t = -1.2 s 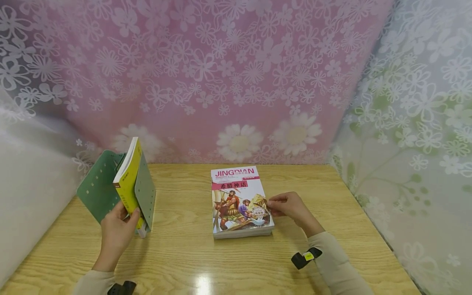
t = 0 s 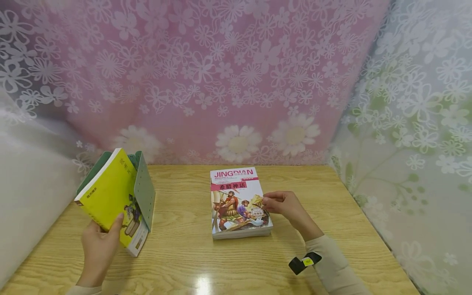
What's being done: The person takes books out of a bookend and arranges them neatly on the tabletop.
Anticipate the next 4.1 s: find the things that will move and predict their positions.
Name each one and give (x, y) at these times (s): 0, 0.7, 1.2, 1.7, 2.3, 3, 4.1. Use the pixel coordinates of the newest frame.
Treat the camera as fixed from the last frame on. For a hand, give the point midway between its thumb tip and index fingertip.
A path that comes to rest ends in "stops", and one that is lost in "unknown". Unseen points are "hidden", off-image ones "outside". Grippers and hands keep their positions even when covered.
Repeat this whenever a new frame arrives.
yellow paperback book: (114, 199) (97, 213) (74, 208) (116, 198) (161, 186) (216, 193) (229, 194)
left hand: (126, 212) (108, 227) (81, 220) unknown
right hand: (269, 197) (265, 194) (264, 193) (261, 193) (249, 198) (248, 202) (253, 200)

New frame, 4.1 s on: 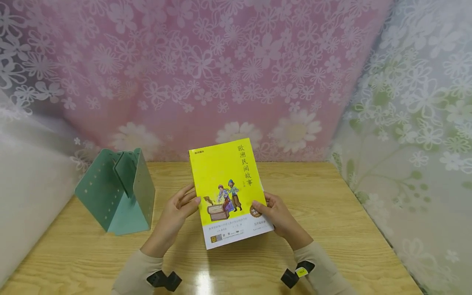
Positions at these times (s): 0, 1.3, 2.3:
yellow paperback book: (229, 192) (241, 193) (239, 194)
left hand: (203, 190) (193, 200) (193, 203)

